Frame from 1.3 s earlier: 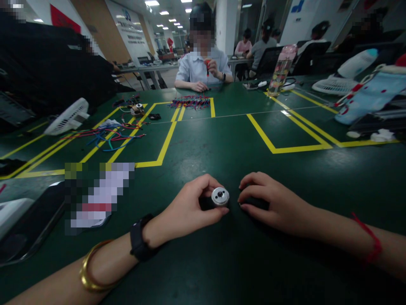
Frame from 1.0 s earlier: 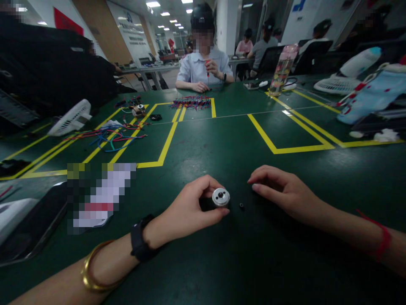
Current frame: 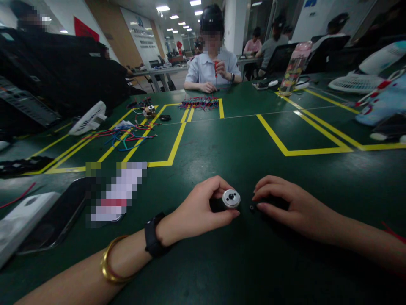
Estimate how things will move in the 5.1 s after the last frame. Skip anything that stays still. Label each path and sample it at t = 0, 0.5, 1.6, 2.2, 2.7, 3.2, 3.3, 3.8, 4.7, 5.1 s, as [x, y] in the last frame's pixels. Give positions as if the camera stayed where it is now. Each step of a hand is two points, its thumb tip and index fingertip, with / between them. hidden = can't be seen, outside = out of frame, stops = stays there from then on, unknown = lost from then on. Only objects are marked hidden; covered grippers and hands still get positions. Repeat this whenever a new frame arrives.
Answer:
tiny dark metal gear: [252, 208] [249, 207] [230, 196] [230, 196] [230, 196] [230, 195] [233, 195] [244, 195] [244, 208] [231, 195]
right hand: [261, 208]/[255, 204] [257, 209]/[250, 209] [236, 206]/[228, 191] [239, 207]/[227, 186] [234, 208]/[227, 185] [237, 197]/[233, 192] [236, 194]/[234, 193] [247, 199]/[243, 197] [253, 209]/[246, 203] [238, 197]/[232, 196]

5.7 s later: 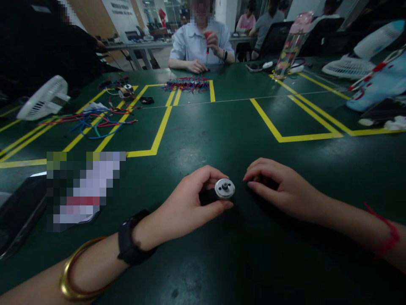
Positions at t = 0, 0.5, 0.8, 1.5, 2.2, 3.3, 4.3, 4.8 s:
tiny dark metal gear: [225, 186] [229, 180] [242, 195] [242, 188] [227, 187] [241, 198] [242, 195] [234, 190]
right hand: [251, 187]/[245, 185] [236, 185]/[232, 183] [250, 197]/[242, 195] [248, 190]/[243, 187] [255, 173]/[247, 171] [249, 202]/[242, 196] [249, 197]/[241, 196] [229, 192]/[221, 192]

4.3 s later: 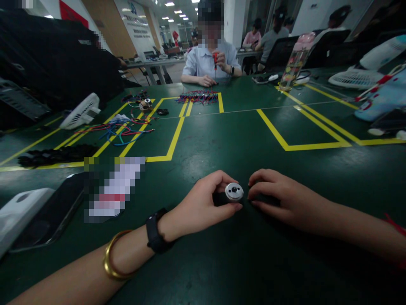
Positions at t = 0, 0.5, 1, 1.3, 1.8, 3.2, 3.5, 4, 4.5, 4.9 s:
tiny dark metal gear: [249, 200] [242, 194] [234, 187] [234, 188] [234, 189] [248, 202] [250, 200] [250, 201] [232, 189] [233, 190]
right hand: [256, 201]/[249, 201] [238, 195]/[230, 194] [241, 189]/[235, 189] [243, 196]/[234, 190] [262, 183]/[256, 178] [253, 206]/[248, 201] [277, 163]/[265, 172] [255, 205]/[249, 199] [240, 193]/[232, 191] [260, 173]/[256, 157]

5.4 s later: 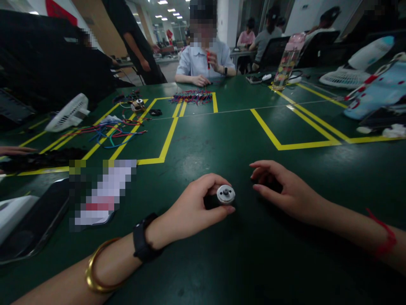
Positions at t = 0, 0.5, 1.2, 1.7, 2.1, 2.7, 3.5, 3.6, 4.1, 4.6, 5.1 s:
tiny dark metal gear: [226, 191] [223, 191] [245, 202] [244, 202] [226, 191] [226, 192] [224, 191] [229, 181] [244, 203] [244, 203] [235, 189]
right hand: [255, 188]/[249, 168] [232, 191]/[227, 188] [264, 169]/[261, 166] [251, 205]/[248, 198] [234, 193]/[229, 190] [256, 172]/[255, 175] [229, 190]/[228, 189] [235, 185]/[235, 185] [256, 183]/[252, 179] [257, 179]/[256, 179] [241, 193]/[234, 189]

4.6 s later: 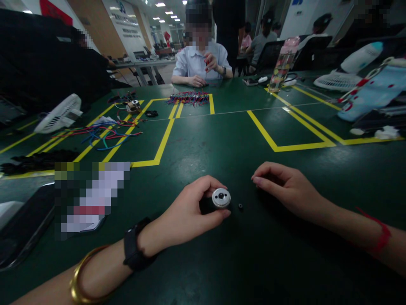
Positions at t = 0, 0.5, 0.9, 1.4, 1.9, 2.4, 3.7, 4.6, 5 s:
tiny dark metal gear: [240, 207] [231, 192] [221, 195] [221, 195] [219, 193] [241, 207] [223, 196] stops
left hand: [227, 212]/[226, 194] [228, 212]/[225, 196] [228, 212]/[226, 197] [227, 212]/[227, 195] [228, 211]/[224, 196] [228, 212]/[227, 195] [230, 214]/[225, 197] [235, 221]/[230, 191] [234, 217]/[227, 194]
right hand: [253, 181]/[252, 182] [237, 196]/[230, 192] [236, 193]/[229, 185] [255, 174]/[249, 176] [227, 192]/[225, 191] [249, 200]/[244, 195] [230, 198]/[221, 191] [249, 198]/[243, 196] [249, 199]/[242, 198]

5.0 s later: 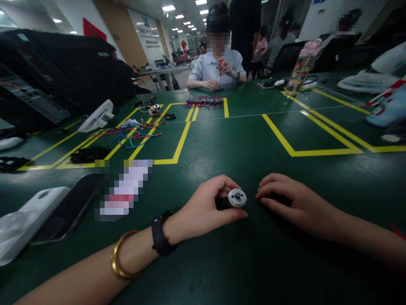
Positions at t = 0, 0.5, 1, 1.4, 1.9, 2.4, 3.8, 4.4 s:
tiny dark metal gear: [238, 196] [243, 188] [255, 206] [257, 205] [246, 192] hidden hidden [255, 206]
left hand: [249, 218]/[242, 195] [247, 215]/[240, 195] [248, 216]/[244, 195] [245, 215]/[245, 195] [243, 214]/[243, 197] [242, 212]/[240, 198] [242, 214]/[240, 198] [245, 215]/[245, 196]
right hand: [264, 202]/[257, 201] [251, 189]/[248, 187] [263, 211]/[256, 207] [272, 193]/[266, 189] [251, 196]/[244, 192] [239, 199]/[234, 197] [244, 196]/[240, 194] [264, 212]/[255, 204]

